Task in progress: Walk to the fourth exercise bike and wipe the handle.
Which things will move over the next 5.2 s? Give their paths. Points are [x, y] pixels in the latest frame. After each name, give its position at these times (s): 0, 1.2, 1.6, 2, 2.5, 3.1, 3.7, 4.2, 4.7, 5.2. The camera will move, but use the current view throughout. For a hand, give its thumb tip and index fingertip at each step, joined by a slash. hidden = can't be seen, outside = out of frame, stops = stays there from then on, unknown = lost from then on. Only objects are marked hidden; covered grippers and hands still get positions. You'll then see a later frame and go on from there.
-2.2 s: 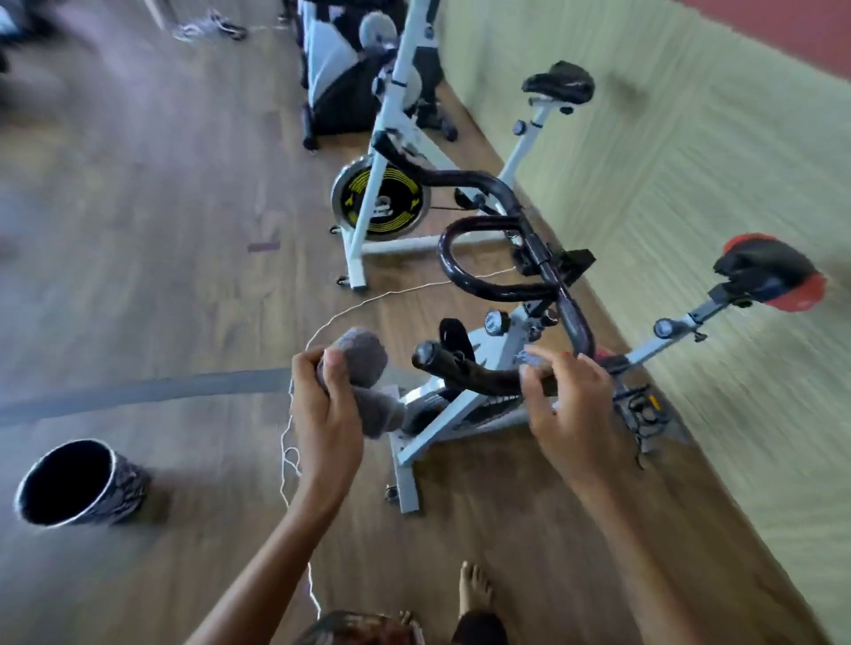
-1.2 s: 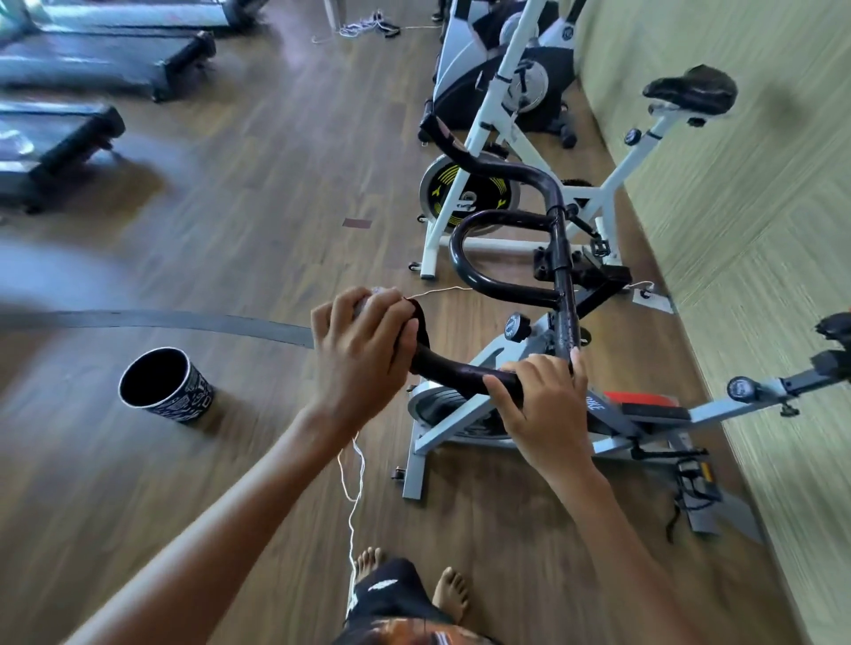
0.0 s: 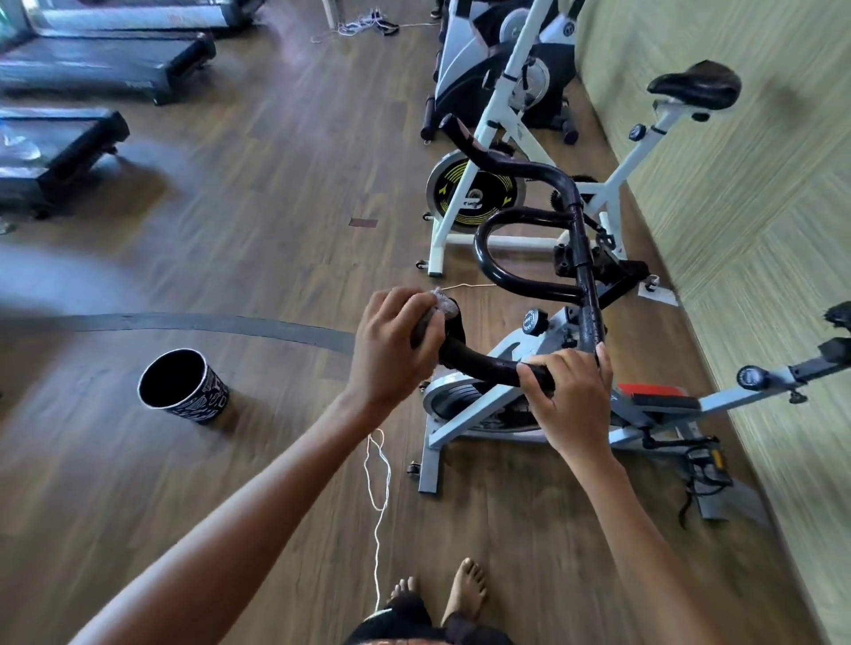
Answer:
gray cleaning cloth: [436, 314] [459, 327] [471, 326] [466, 324] [467, 328] [468, 369] [445, 361] [454, 371] [427, 362] [486, 355]
left hand: [433, 306]/[432, 307] [478, 361]/[481, 339] [479, 356]/[484, 338] [482, 364]/[484, 341] [483, 364]/[489, 344] [483, 383]/[462, 357] [462, 381]/[433, 336] [475, 382]/[437, 357] [448, 371]/[389, 348] [482, 374]/[480, 337]
right hand: [525, 362]/[534, 367] [531, 372]/[540, 363] [532, 372]/[543, 365] [533, 372]/[545, 365] [537, 372]/[543, 369] [532, 392]/[531, 373] [534, 391]/[538, 364] [535, 391]/[541, 360] [536, 391]/[544, 361] [565, 389]/[553, 385]

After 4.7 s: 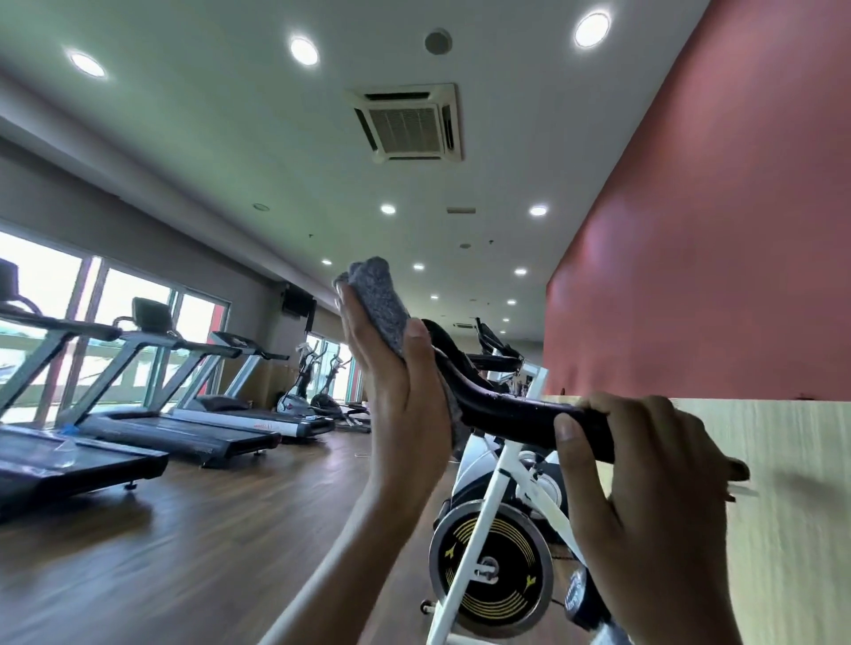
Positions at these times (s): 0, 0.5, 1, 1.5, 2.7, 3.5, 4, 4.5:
gray cleaning cloth: [388, 317] [480, 368] [497, 435] [452, 456] [657, 442] [666, 449] [675, 452] [594, 414]
left hand: [417, 320]/[346, 270] [473, 394]/[471, 352] [531, 464]/[509, 378] [414, 358]/[446, 315] [531, 401]/[529, 382] [544, 406]/[545, 383] [549, 410]/[555, 361] [460, 381]/[456, 333]
right hand: [573, 419]/[580, 409] [625, 401]/[609, 442] [590, 418]/[588, 424] [504, 415]/[489, 365] [666, 449]/[689, 403] [675, 456]/[682, 416] [706, 452]/[703, 408] [527, 434]/[569, 388]

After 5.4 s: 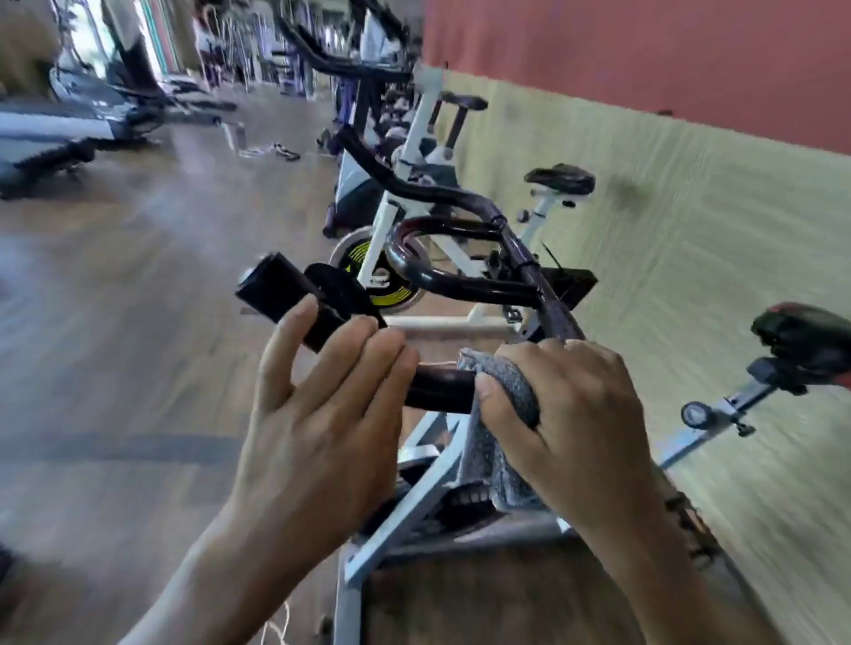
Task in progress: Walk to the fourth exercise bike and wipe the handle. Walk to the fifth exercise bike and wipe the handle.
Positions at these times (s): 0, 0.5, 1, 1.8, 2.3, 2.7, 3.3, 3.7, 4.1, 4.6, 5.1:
gray cleaning cloth: [499, 426] [499, 404] [543, 375] [548, 304] [545, 320] [550, 317] [636, 503] hidden hidden hidden hidden
left hand: [369, 372]/[384, 348] [342, 388]/[381, 329] [447, 388]/[402, 354] [451, 383]/[413, 369] [416, 399]/[416, 362] [418, 412]/[412, 379] [463, 426]/[439, 388] outside unknown
right hand: [490, 363]/[501, 363] [502, 370]/[508, 361] [548, 372]/[546, 346] [544, 324]/[557, 277] [545, 338]/[549, 288] [546, 326]/[565, 288] [646, 442]/[640, 407] unknown

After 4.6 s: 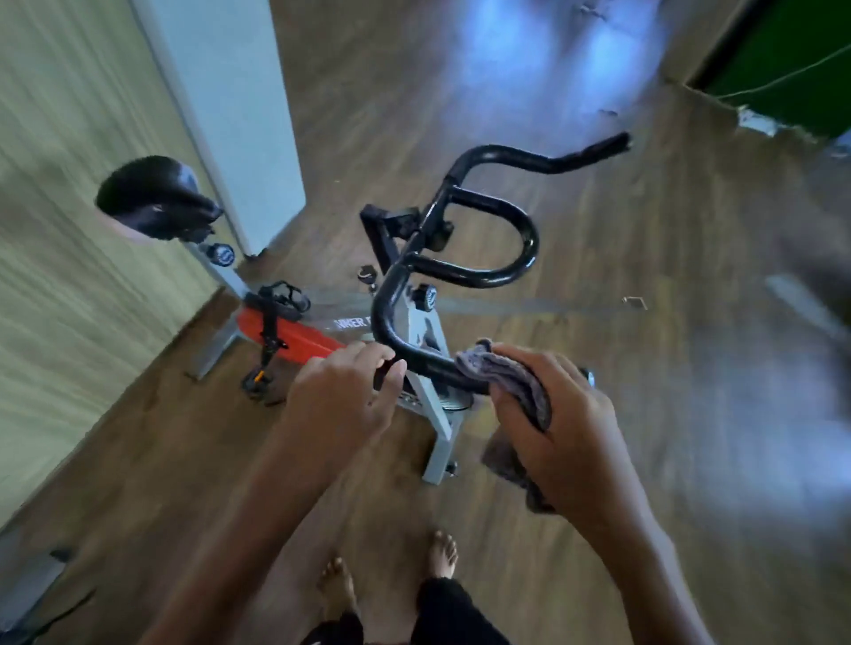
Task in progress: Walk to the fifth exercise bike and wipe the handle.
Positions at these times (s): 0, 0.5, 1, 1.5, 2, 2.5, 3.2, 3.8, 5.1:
gray cleaning cloth: [512, 406] [548, 383] [551, 367] [547, 378] [555, 343] [553, 356] [518, 363] [472, 390] [550, 410]
left hand: [398, 363]/[388, 365] [465, 370]/[450, 362] [440, 367]/[430, 352] [432, 369]/[430, 351] [431, 368]/[432, 349] [424, 365]/[429, 348] [427, 364]/[431, 348] [425, 371]/[432, 347] [424, 376]/[437, 341]
right hand: [496, 387]/[488, 351] [575, 345]/[569, 341] [557, 348]/[562, 340] [573, 334]/[566, 343] [554, 341]/[571, 337] [531, 359]/[550, 356] [508, 372]/[523, 359] [469, 390]/[476, 368] [549, 410]/[596, 387]

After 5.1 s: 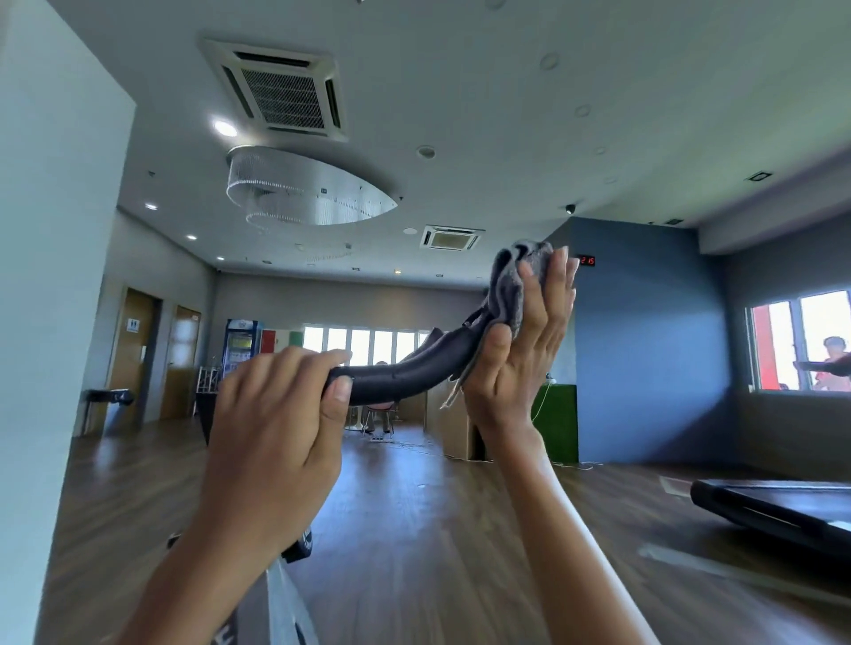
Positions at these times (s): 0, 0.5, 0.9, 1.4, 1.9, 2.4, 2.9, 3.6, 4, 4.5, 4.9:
gray cleaning cloth: [509, 293] [448, 321] [422, 338] [427, 404] [366, 434] [341, 422] [334, 395] [290, 397] [240, 419] [222, 424] [234, 411]
left hand: [337, 375]/[343, 368] [338, 373]/[345, 366] [333, 373]/[337, 356] [283, 388]/[302, 368] [338, 378]/[303, 308] [327, 374]/[322, 338] [375, 405]/[331, 356] [343, 398]/[301, 353] [257, 387]/[235, 345] [231, 396]/[233, 349] [247, 398]/[245, 352]
right hand: [511, 311]/[526, 261] [444, 363]/[450, 299] [413, 365]/[419, 317] [433, 384]/[407, 345] [424, 347]/[417, 320] [460, 345]/[444, 322] [469, 343]/[453, 317] [433, 361]/[434, 330] [385, 365]/[375, 374] [357, 375]/[362, 391] unknown

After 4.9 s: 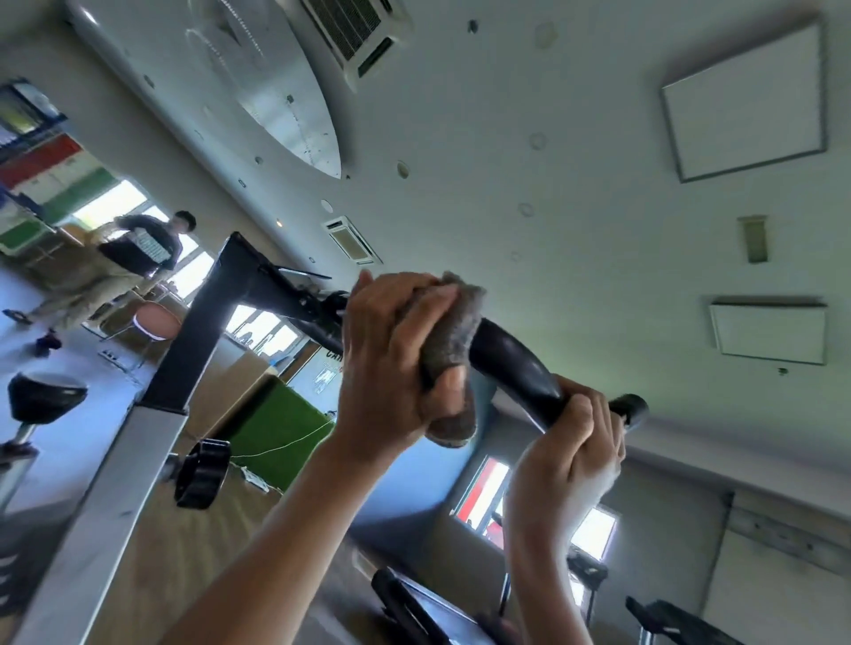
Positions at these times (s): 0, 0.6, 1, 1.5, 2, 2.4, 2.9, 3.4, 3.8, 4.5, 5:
gray cleaning cloth: [452, 346] [552, 407] [555, 468] [542, 486] [477, 419] [412, 393] [372, 371] [501, 440] [495, 432] outside [550, 634]
left hand: [467, 342]/[451, 284] [550, 445]/[588, 404] [591, 429]/[553, 378] [588, 414]/[533, 409] [539, 367]/[473, 354] [456, 326]/[381, 287] [417, 315]/[365, 277] [563, 399]/[507, 410] [555, 393]/[510, 402] [682, 640]/[656, 635] [574, 588]/[545, 581]

